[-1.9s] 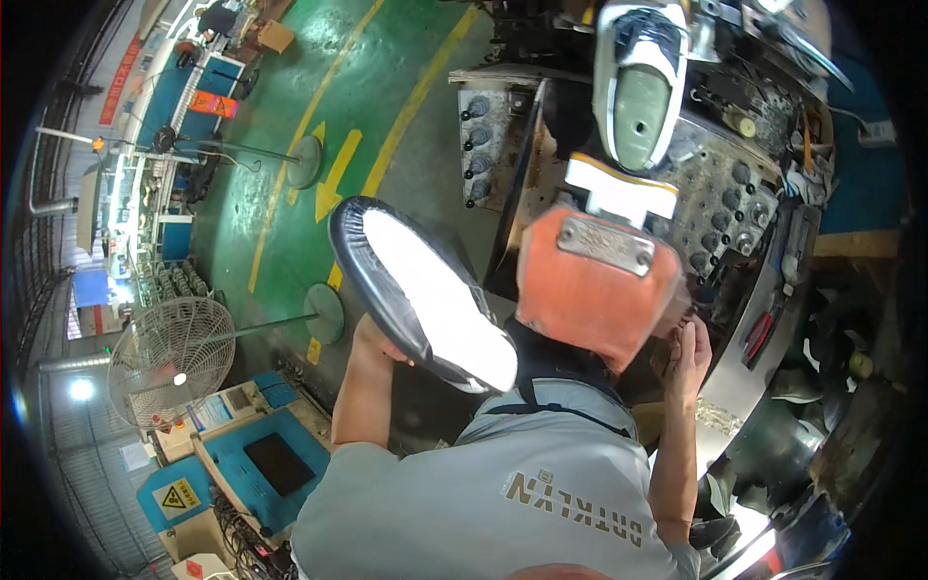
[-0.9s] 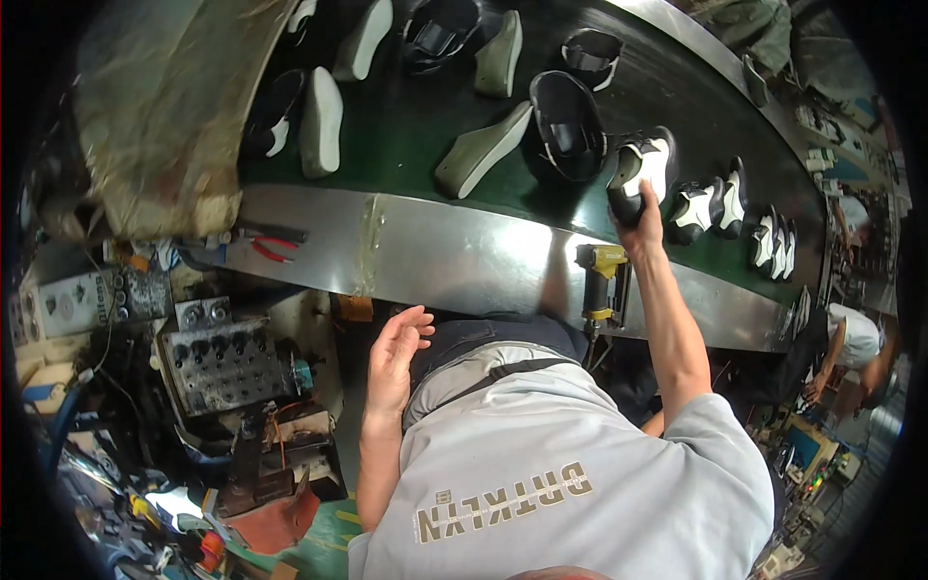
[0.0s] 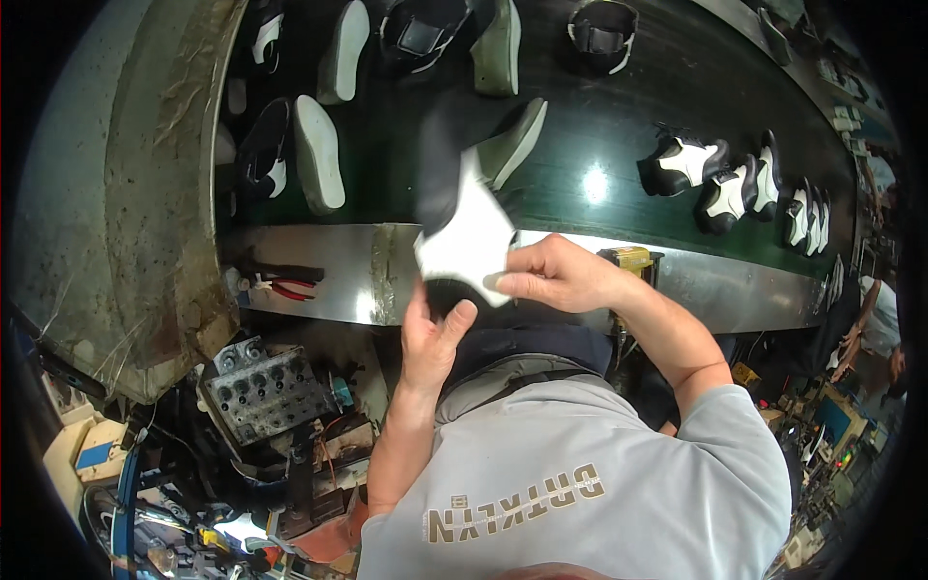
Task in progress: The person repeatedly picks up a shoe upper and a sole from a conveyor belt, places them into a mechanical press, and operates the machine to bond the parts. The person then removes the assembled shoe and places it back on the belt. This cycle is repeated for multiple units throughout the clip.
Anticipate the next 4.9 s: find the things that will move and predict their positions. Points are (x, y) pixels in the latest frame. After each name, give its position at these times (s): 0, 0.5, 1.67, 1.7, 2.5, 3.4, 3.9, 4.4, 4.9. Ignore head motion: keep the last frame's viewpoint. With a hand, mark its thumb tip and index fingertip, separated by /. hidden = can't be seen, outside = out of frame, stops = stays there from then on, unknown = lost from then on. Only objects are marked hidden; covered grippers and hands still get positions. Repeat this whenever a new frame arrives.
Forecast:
black and white shoe upper: (461, 217) (386, 318) (467, 274) (465, 273) (393, 377) (265, 533) (237, 520) stops
green shoe last: (510, 145) (500, 166) (424, 350) (424, 348) (416, 470) (296, 574) (261, 545) stops
left hand: (464, 302)/(445, 265) (409, 341)/(403, 336) (383, 319)/(393, 302) (385, 320)/(393, 304) (350, 397)/(372, 392) (268, 549)/(264, 538) (243, 528)/(240, 520) (240, 524)/(236, 517) (241, 520)/(237, 511)
right hand: (501, 280)/(511, 286) (510, 116)/(522, 113) (534, 178)/(507, 176) (527, 178)/(504, 176) (329, 297)/(329, 303) (230, 504)/(239, 505) (215, 496)/(221, 499) (210, 493)/(217, 494) (213, 487)/(220, 492)

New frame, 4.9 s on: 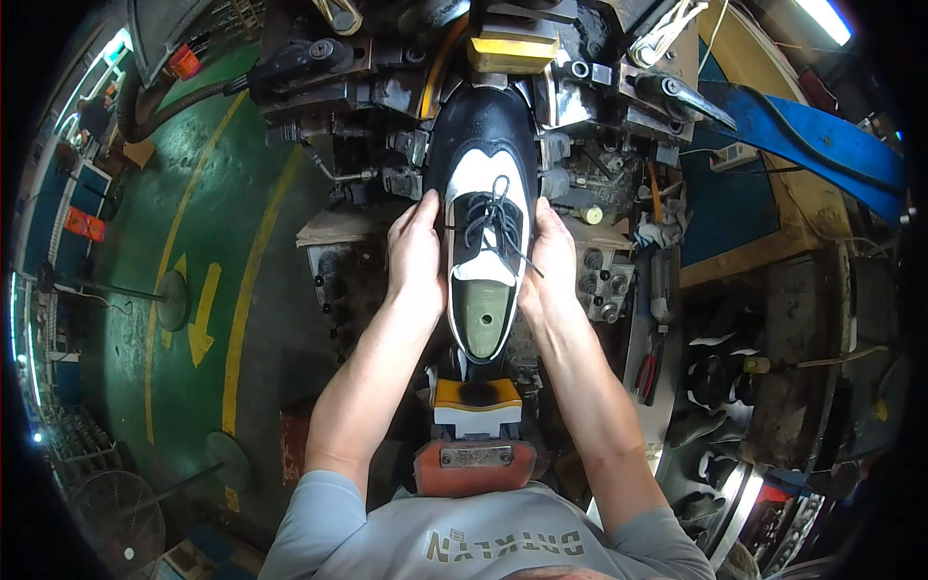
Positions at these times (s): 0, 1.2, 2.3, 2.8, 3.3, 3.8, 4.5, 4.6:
black and white shoe: hidden hidden hidden hidden hidden (636, 503) (641, 571) (637, 576)
left hand: (430, 190)/(452, 192) (420, 255)/(458, 252) (439, 362)/(429, 347) (444, 391)/(435, 374) (430, 426)/(432, 408) (669, 504)/(670, 483) (657, 529)/(651, 523) (662, 534)/(657, 527)
right hand: (541, 196)/(521, 198) (528, 239)/(509, 229) (568, 364)/(572, 359) (536, 423)/(532, 420) (548, 446)/(539, 442) (632, 543)/(628, 515) (659, 571)/(664, 576) (672, 565)/(683, 572)

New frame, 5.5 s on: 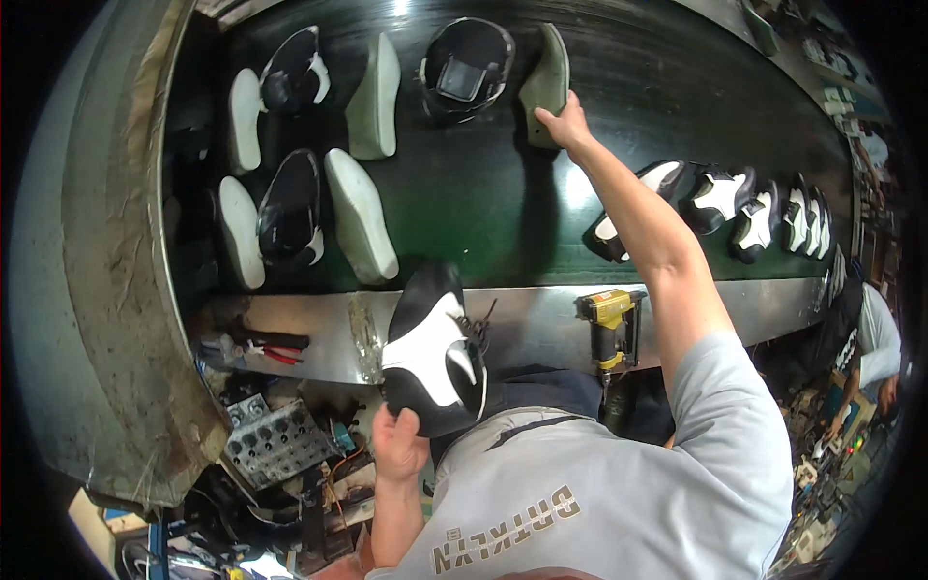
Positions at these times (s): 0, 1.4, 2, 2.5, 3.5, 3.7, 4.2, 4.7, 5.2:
black and white shoe upper: (432, 351) (483, 316) (466, 327) (418, 416) (283, 550) (269, 548) (261, 550) stops
green shoe last: (545, 84) (415, 435) (442, 458) (410, 539) outside outside outside stops
left hand: (408, 412)/(413, 378) (389, 392)/(404, 371) (403, 427)/(420, 410) (353, 470)/(372, 461) (283, 579)/(277, 569) (272, 569)/(267, 562) (264, 563)/(260, 556) stops
right hand: (536, 109)/(562, 93) (516, 272)/(492, 260) (449, 273)/(441, 267) (309, 404)/(319, 407) (250, 550)/(259, 553) (243, 546)/(249, 549) (238, 539)/(242, 540) (238, 536)/(244, 539) (238, 530)/(244, 534)

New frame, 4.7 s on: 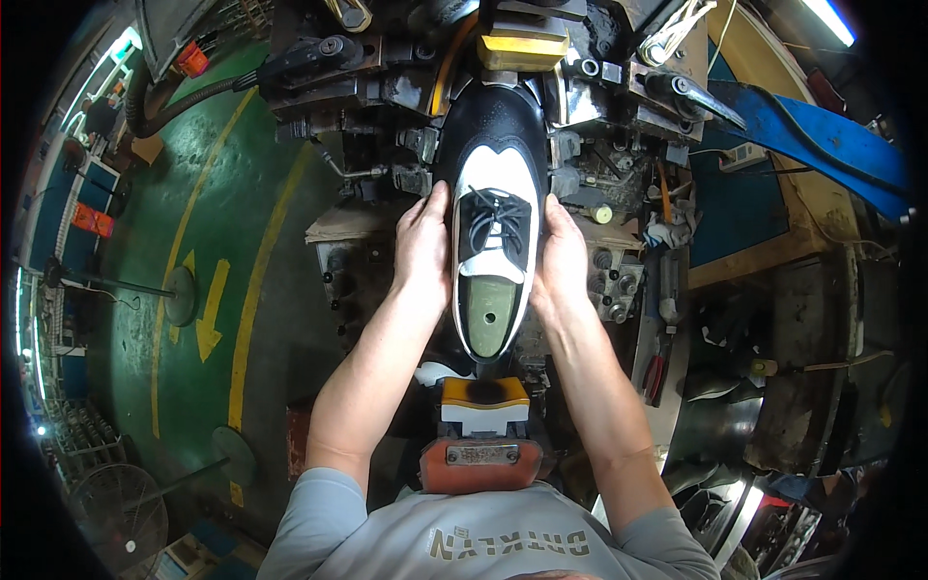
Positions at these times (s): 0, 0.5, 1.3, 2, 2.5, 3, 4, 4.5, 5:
black and white shoe upper: (435, 373) (435, 373) (435, 373) (435, 373) (435, 373) hidden hidden (636, 522) outside
left hand: (439, 181)/(463, 183) (439, 187)/(463, 189) (427, 244)/(472, 247) (385, 298)/(409, 300) (411, 408)/(416, 408) (426, 370)/(422, 364) (344, 379)/(346, 368) (612, 476)/(613, 471) (643, 527)/(644, 518)
right hand: (551, 196)/(531, 195) (548, 196)/(527, 193) (545, 213)/(505, 212) (622, 290)/(627, 289) (612, 326)/(605, 322) (591, 375)/(591, 371) (559, 441)/(553, 439) (625, 516)/(601, 511) outside/(641, 577)

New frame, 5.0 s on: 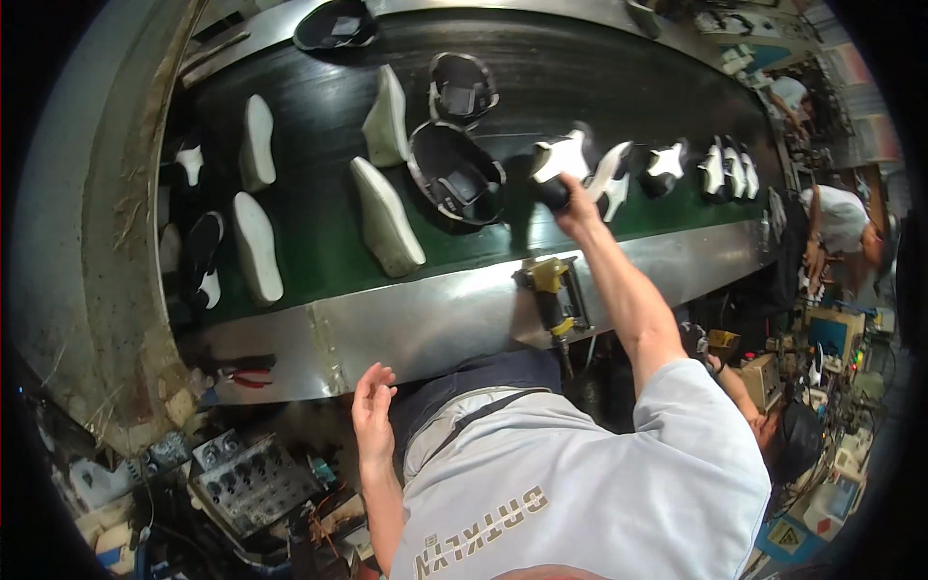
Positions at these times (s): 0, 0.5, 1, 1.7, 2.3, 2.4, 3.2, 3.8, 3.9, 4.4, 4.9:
black and white shoe upper: (455, 173) (445, 176) (317, 349) (395, 324) (389, 331) (386, 330) (357, 441) outside outside outside outside
green shoe last: (386, 217) (386, 217) (390, 216) (434, 209) (383, 400) (384, 399) (425, 489) outside outside outside outside
left hand: (383, 387)/(377, 366) (381, 338)/(377, 317) (339, 392)/(334, 382) (337, 390)/(353, 381) (337, 390)/(340, 374) (336, 392)/(339, 377) (322, 460)/(345, 465) outside outside outside outside
right hand: (558, 173)/(551, 173) (486, 191)/(479, 191) (368, 181)/(380, 169) (421, 199)/(415, 190) (411, 226)/(391, 236) (404, 231)/(388, 239) (268, 371)/(282, 384) outside/(245, 574) outside outside outside

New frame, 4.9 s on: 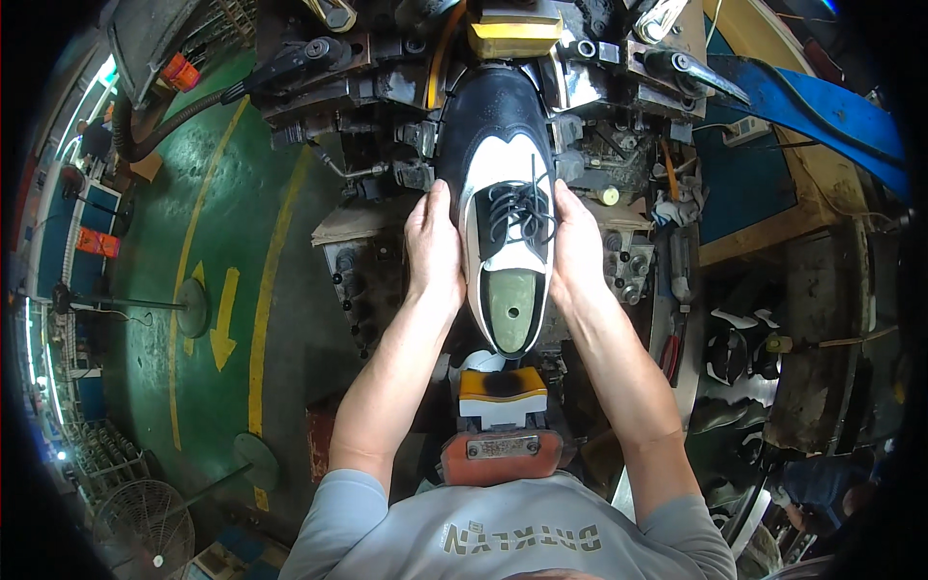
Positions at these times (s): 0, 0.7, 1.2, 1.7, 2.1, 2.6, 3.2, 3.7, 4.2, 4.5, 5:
black and white shoe upper: (483, 362) (483, 362) (483, 362) (483, 362) (483, 362) (483, 362) (483, 362) (428, 413) (357, 474) (573, 534) (698, 539)
black and white shoe upper: (503, 210) (500, 211) (498, 203) (499, 203) (496, 208) (500, 233) stops
left hand: (435, 181)/(464, 179) (435, 184)/(458, 182) (443, 196)/(460, 187) (442, 238)/(489, 242) (428, 253)/(456, 246) (367, 327)/(357, 313) (457, 374)/(445, 350) (485, 393)/(475, 360) (337, 496)/(340, 430) (486, 547)/(514, 473) (671, 521)/(669, 510)
right hand: (559, 183)/(534, 180) (555, 184)/(528, 178) (549, 193)/(533, 193) (556, 200)/(513, 203) (557, 210)/(522, 211) (630, 277)/(632, 274) (616, 331)/(616, 325) (594, 364)/(589, 359) (603, 379)/(589, 375) (640, 483)/(627, 443) (662, 546)/(657, 533)

